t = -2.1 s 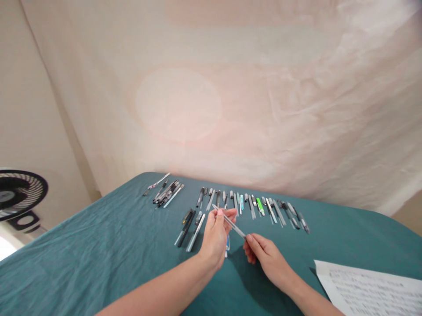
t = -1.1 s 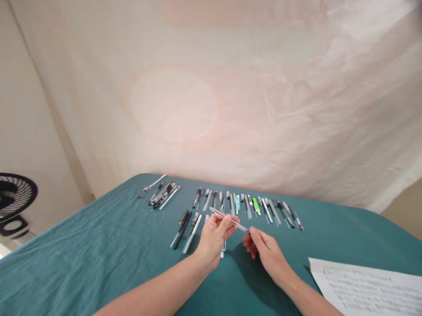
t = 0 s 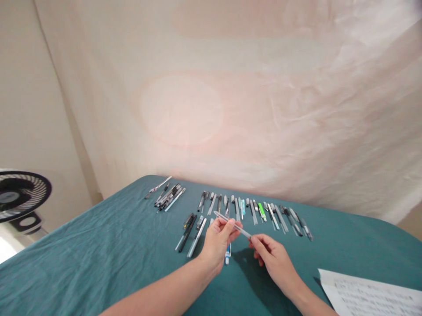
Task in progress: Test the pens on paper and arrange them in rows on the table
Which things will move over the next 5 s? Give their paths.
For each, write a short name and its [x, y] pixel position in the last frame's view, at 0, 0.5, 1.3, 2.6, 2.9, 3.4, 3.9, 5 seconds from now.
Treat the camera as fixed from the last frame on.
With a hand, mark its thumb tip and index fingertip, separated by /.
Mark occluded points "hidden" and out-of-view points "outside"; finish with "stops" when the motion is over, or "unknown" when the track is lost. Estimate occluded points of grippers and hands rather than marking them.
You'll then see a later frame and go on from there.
translucent gray pen barrel: [232, 224] [231, 225] [206, 212] [221, 217] [219, 213] [204, 200] [213, 204] [242, 247]
thin dark pen refill: hidden hidden hidden hidden [238, 229] [249, 245] [240, 251] [238, 257]
left hand: [233, 221]/[231, 225] [232, 221]/[230, 225] [213, 206]/[212, 212] [226, 213]/[225, 217] [220, 208]/[220, 211] [205, 196]/[206, 200] [213, 200]/[214, 204] [199, 205]/[199, 202]
right hand: [255, 239]/[249, 245] [254, 241]/[250, 243] [247, 240]/[241, 238] [245, 232]/[244, 231] [255, 242]/[249, 240] [259, 262]/[251, 248] [242, 260]/[240, 250] [243, 245]/[245, 239]

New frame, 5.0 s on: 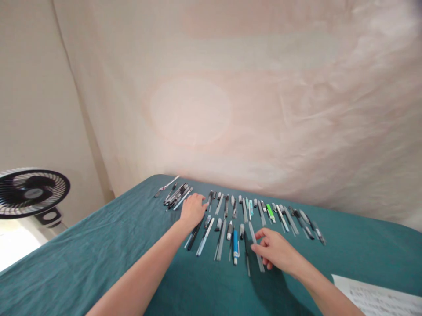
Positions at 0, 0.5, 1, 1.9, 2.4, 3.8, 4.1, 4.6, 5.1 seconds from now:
white pen barrel: [183, 198] [183, 198] [195, 196] [247, 251] [246, 246] [257, 261] [254, 245] [253, 240] [255, 242]
clear pen cap: hidden hidden [202, 192] [254, 228] [255, 227] [256, 232] stops
left hand: [208, 204]/[207, 201] [187, 202]/[189, 200] [192, 200]/[194, 198] [257, 227]/[258, 241] [256, 227]/[258, 239] [264, 267]/[259, 271] [261, 244]/[258, 256] [252, 221]/[260, 237] [257, 230]/[253, 235]
right hand: [253, 245]/[255, 240] [252, 246]/[252, 240] [255, 237]/[255, 234] [259, 223]/[252, 229] [259, 223]/[254, 229] [259, 230]/[258, 230] [259, 228]/[258, 229] [260, 222]/[254, 226] [261, 221]/[260, 229]

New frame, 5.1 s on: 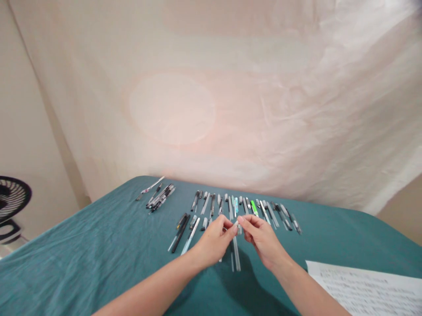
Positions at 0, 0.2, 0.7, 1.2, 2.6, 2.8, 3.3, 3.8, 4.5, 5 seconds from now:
white pen barrel: [225, 241] [225, 240] [226, 244] [225, 245] [224, 241] [224, 241] [223, 241] [226, 245] [225, 241] [232, 245]
right hand: [241, 219]/[241, 227] [242, 219]/[237, 221] [242, 220]/[240, 223] [242, 220]/[238, 220] [244, 233]/[245, 239] [243, 239]/[247, 244] [241, 237]/[247, 244] [243, 217]/[240, 221] [246, 225]/[248, 231] [244, 225]/[246, 231]

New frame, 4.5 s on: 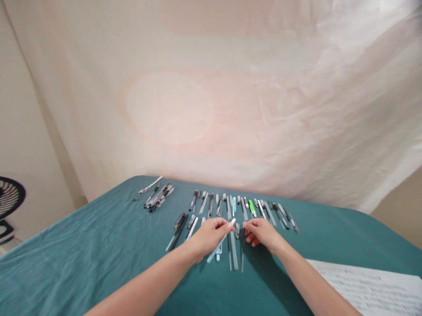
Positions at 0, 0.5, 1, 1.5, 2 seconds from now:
white pen barrel: [222, 241] [230, 244] [244, 242] [247, 250] [243, 252]
left hand: [233, 224]/[234, 233] [233, 223]/[233, 231] [221, 214]/[221, 212] [169, 202]/[161, 194] [167, 203]/[164, 200]
right hand: [244, 224]/[246, 231] [242, 224]/[243, 230] [239, 232]/[244, 237] [245, 244]/[251, 254] [240, 239]/[248, 251]

